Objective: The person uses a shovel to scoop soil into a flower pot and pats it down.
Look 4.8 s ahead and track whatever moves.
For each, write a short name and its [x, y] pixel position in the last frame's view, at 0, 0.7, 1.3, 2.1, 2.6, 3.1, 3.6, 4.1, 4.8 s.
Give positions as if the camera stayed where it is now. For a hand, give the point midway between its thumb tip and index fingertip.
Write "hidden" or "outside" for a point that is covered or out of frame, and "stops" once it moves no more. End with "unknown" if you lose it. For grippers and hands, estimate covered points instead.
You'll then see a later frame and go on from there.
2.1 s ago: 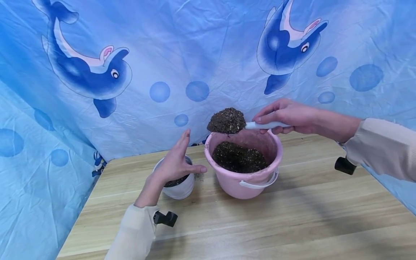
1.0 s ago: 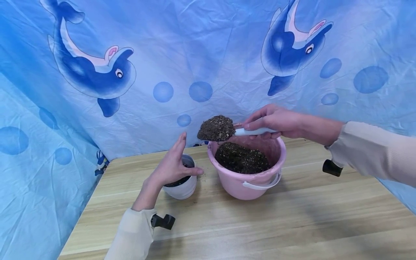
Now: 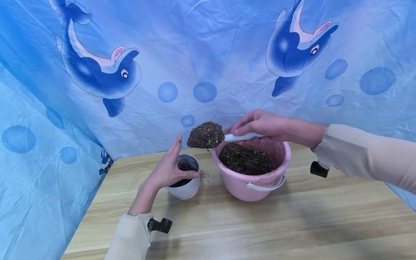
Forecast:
small light blue garden shovel: [224, 138] [212, 140] [205, 144] [198, 148] [197, 148] [195, 150] [195, 151] stops
left hand: [186, 154] [177, 157] [172, 161] [169, 167] stops
right hand: [226, 136] [217, 138] [209, 142] [202, 146] [200, 146] [198, 148] stops

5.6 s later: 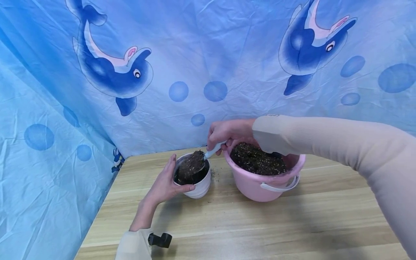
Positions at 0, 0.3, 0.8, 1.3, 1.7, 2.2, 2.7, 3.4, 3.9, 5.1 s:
small light blue garden shovel: [205, 156] [204, 155] [202, 154] [204, 149] [210, 143] [226, 131] [251, 122] [271, 135] [272, 141] [266, 156]
right hand: [205, 150] [205, 147] [203, 148] [205, 141] [213, 134] [229, 121] [256, 112] [276, 129] [276, 139] [271, 149]

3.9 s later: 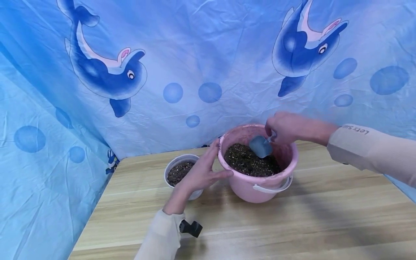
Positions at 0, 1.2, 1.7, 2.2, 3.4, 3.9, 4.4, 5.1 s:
small light blue garden shovel: [266, 142] [260, 157] [257, 164] [257, 166] [251, 162] [252, 156] [254, 152] [256, 149]
right hand: [270, 140] [265, 150] [263, 159] [263, 160] [258, 158] [261, 153] [262, 152] [266, 149]

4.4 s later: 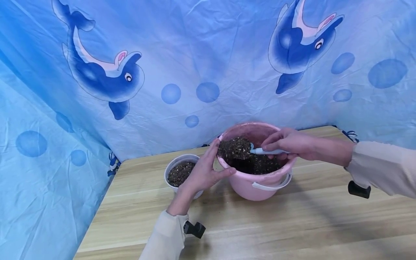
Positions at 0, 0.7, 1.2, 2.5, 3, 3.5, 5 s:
small light blue garden shovel: [252, 150] [254, 147] [253, 143] [238, 143] [225, 143] [214, 145] [198, 150]
right hand: [260, 150] [264, 147] [264, 144] [249, 142] [235, 142] [220, 144] [202, 147]

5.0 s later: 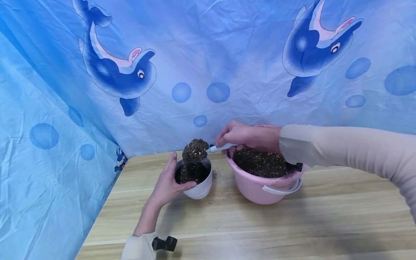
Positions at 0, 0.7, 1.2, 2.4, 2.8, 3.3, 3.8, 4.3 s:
small light blue garden shovel: [208, 149] [208, 155] [208, 156] [193, 147] [195, 162] [195, 170] stops
right hand: [213, 147] [210, 152] [210, 148] [198, 147] [199, 162] [197, 172] [199, 175] [199, 175]

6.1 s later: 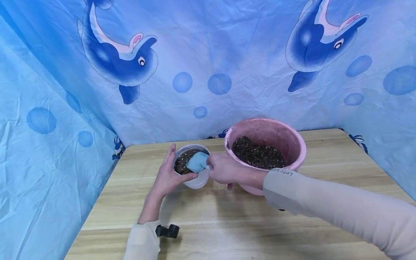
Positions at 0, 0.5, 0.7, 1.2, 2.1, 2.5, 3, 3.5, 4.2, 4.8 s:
small light blue garden shovel: [202, 163] [205, 158] [208, 149] [227, 134] [260, 142] [267, 144] [260, 148] [257, 153] stops
right hand: [205, 167] [208, 161] [212, 152] [235, 137] [275, 144] [280, 146] [273, 148] [268, 151] stops

